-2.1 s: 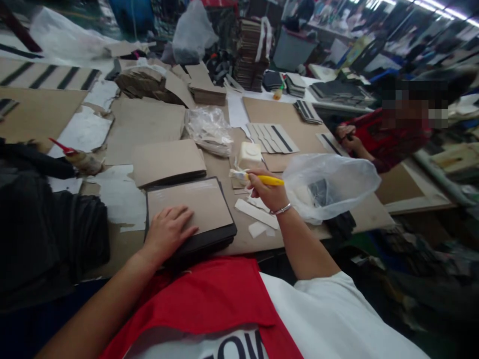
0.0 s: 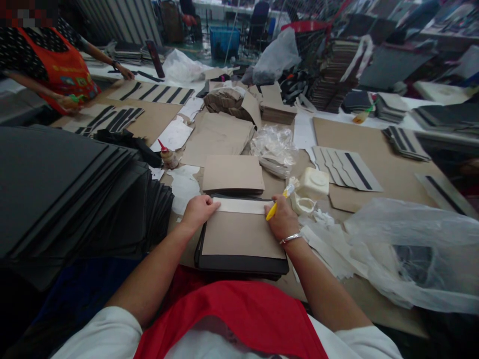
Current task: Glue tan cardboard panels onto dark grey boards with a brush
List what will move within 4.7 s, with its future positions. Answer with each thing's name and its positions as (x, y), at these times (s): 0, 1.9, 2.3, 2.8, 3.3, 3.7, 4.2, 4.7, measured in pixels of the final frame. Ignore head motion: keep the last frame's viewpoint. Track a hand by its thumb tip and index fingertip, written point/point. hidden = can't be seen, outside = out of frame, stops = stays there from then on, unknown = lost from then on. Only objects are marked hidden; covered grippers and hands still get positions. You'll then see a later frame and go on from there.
yellow-handled glue brush: (278, 202) hidden (237, 236) (291, 232) (273, 167) (222, 152) (267, 157) (322, 169)
white paper strip: (242, 206) (163, 340) (163, 340) hidden hidden hidden hidden hidden
dark grey board: (49, 179) outside outside (242, 238) (242, 267) stops
left hand: (218, 203)/(211, 209) outside/(1, 237) (48, 311)/(56, 292) (240, 292)/(249, 264) (254, 218)/(249, 198) (254, 193)/(245, 189) (243, 191)/(242, 182) (242, 181)/(240, 178)

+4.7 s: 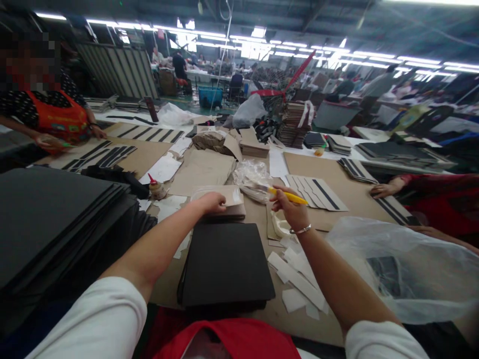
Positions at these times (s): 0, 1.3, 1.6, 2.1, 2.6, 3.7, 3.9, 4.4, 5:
yellow-handled glue brush: (282, 194) (273, 250) (271, 250) (270, 251) (268, 249) (259, 220) (218, 221) (285, 233) (291, 280)
tan cardboard panel: (219, 196) (225, 253) (224, 253) (225, 255) (228, 251) (224, 258) stops
left hand: (224, 208)/(222, 205) (193, 259)/(188, 270) (193, 258)/(187, 269) (195, 261)/(188, 272) (192, 260)/(187, 268) (204, 266)/(211, 257) (211, 272)/(211, 257) (238, 280)/(250, 277) (247, 291)/(258, 281)
right hand: (278, 193)/(272, 190) (261, 251)/(265, 247) (260, 252)/(264, 247) (261, 254)/(261, 250) (258, 254)/(259, 248) (253, 215)/(249, 216) (211, 215)/(215, 221) (283, 230)/(282, 232) (290, 282)/(286, 277)

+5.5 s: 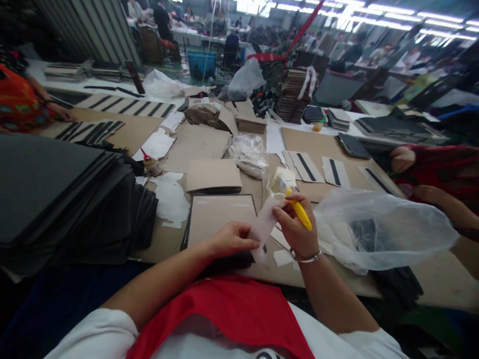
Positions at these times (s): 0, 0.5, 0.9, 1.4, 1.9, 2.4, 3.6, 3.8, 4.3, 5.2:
yellow-handled glue brush: (296, 204) (256, 195) (256, 192) (260, 197) (254, 192) (255, 190) (174, 195) (163, 195) (143, 201) (264, 213)
white paper strip: (265, 223) (220, 200) (222, 200) (222, 202) (220, 199) (221, 200) (207, 211) (207, 211) (207, 211) hidden
dark grey board: (41, 184) (41, 184) (41, 184) (41, 184) (41, 184) (41, 184) outside outside outside (222, 223)
left hand: (258, 245)/(258, 239) (195, 201)/(194, 197) (200, 201)/(199, 195) (200, 205)/(200, 206) (196, 199)/(196, 204) (204, 203)/(206, 194) outside outside (3, 241)/(2, 230) (206, 262)/(214, 245)
right hand: (274, 210)/(286, 199) (246, 198)/(250, 192) (245, 197)/(249, 192) (248, 201)/(252, 196) (244, 198)/(247, 192) (243, 198)/(245, 191) (162, 216)/(156, 201) (150, 217)/(143, 202) (128, 224)/(122, 210) (252, 219)/(256, 211)

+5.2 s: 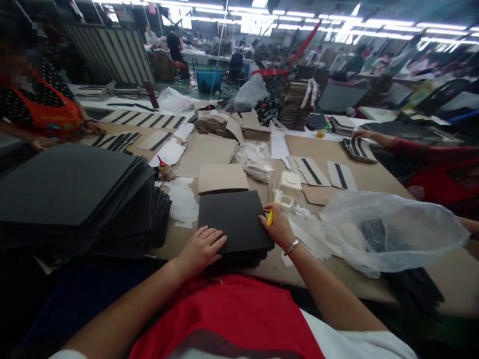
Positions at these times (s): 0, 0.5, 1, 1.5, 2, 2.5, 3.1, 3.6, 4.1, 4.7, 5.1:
yellow-handled glue brush: (272, 211) (277, 190) (219, 198) (276, 207) (215, 162) (243, 154) (274, 159) (283, 163) (270, 165) (279, 198) (271, 211)
tan cardboard panel: (223, 177) (223, 177) (223, 177) (223, 177) (223, 177) (223, 177) (226, 174) (227, 174) (210, 122) (232, 196) (231, 213)
left hand: (219, 255)/(227, 240) (232, 256)/(239, 242) (236, 253)/(241, 242) (234, 252)/(242, 243) (238, 189)/(234, 183) (233, 191)/(232, 183) (231, 190)/(229, 183) (230, 191)/(229, 184) (203, 139)/(202, 135) (202, 203)/(204, 210) (205, 219)/(200, 230)
right hand: (261, 217)/(265, 210) (271, 191)/(267, 187) (215, 198)/(217, 202) (271, 204)/(272, 211) (211, 160)/(214, 164) (237, 155)/(237, 158) (270, 158)/(267, 160) (280, 158)/(276, 158) (261, 162)/(264, 164) (269, 201)/(272, 197) (262, 216)/(265, 213)

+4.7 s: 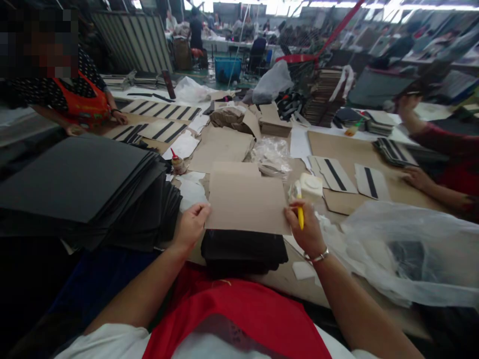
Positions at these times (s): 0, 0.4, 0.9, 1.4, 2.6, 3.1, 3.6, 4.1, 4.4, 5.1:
yellow-handled glue brush: (299, 207) (288, 220) (285, 221) (285, 219) (261, 197) (328, 240) (304, 254) (312, 250) (317, 241) (304, 219)
tan cardboard panel: (246, 203) (243, 219) (241, 218) (243, 221) stops
white paper strip: hidden hidden hidden hidden (295, 244) (295, 244) (296, 249) (297, 245) (307, 229) (277, 234)
left hand: (212, 206)/(213, 213) (214, 222)/(208, 232) (217, 223)/(207, 232) (218, 223)/(207, 233) (227, 238)/(227, 228) (231, 240)/(229, 232) (231, 241)/(228, 230) (237, 236)/(234, 220) (255, 237)/(253, 219) (274, 235)/(271, 236)
right hand: (287, 210)/(291, 206) (277, 224)/(280, 222) (278, 225)/(279, 221) (276, 225)/(277, 221) (255, 195)/(258, 197) (317, 235)/(312, 228) (302, 259)/(297, 252) (306, 250)/(304, 244) (312, 242)/(309, 236) (295, 228)/(292, 216)

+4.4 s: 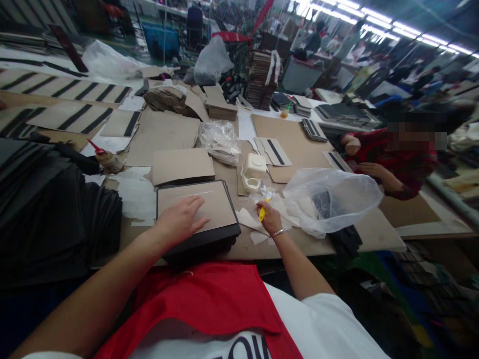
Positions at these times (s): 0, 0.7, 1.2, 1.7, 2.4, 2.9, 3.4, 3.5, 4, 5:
yellow-handled glue brush: (264, 208) (242, 191) (181, 178) (241, 170) (218, 177) (217, 173) (223, 175) (224, 175) (278, 172) (266, 176)
white paper strip: (257, 200) (226, 210) (205, 221) (210, 221) (188, 191) (188, 189) (190, 188) stops
left hand: (206, 218)/(203, 202) (221, 211)/(220, 214) (184, 219)/(188, 218) (188, 212)/(189, 216) (165, 195)/(161, 205) (166, 193)/(161, 203) (168, 194)/(162, 205) (168, 193)/(163, 205) (163, 194)/(157, 193) (176, 216)/(173, 211)
right hand: (260, 210)/(258, 206) (236, 200)/(233, 190) (176, 176)/(181, 180) (231, 173)/(230, 175) (210, 183)/(212, 178) (209, 181)/(211, 176) (216, 182)/(219, 175) (215, 182)/(218, 175) (274, 167)/(271, 173) (263, 173)/(264, 177)

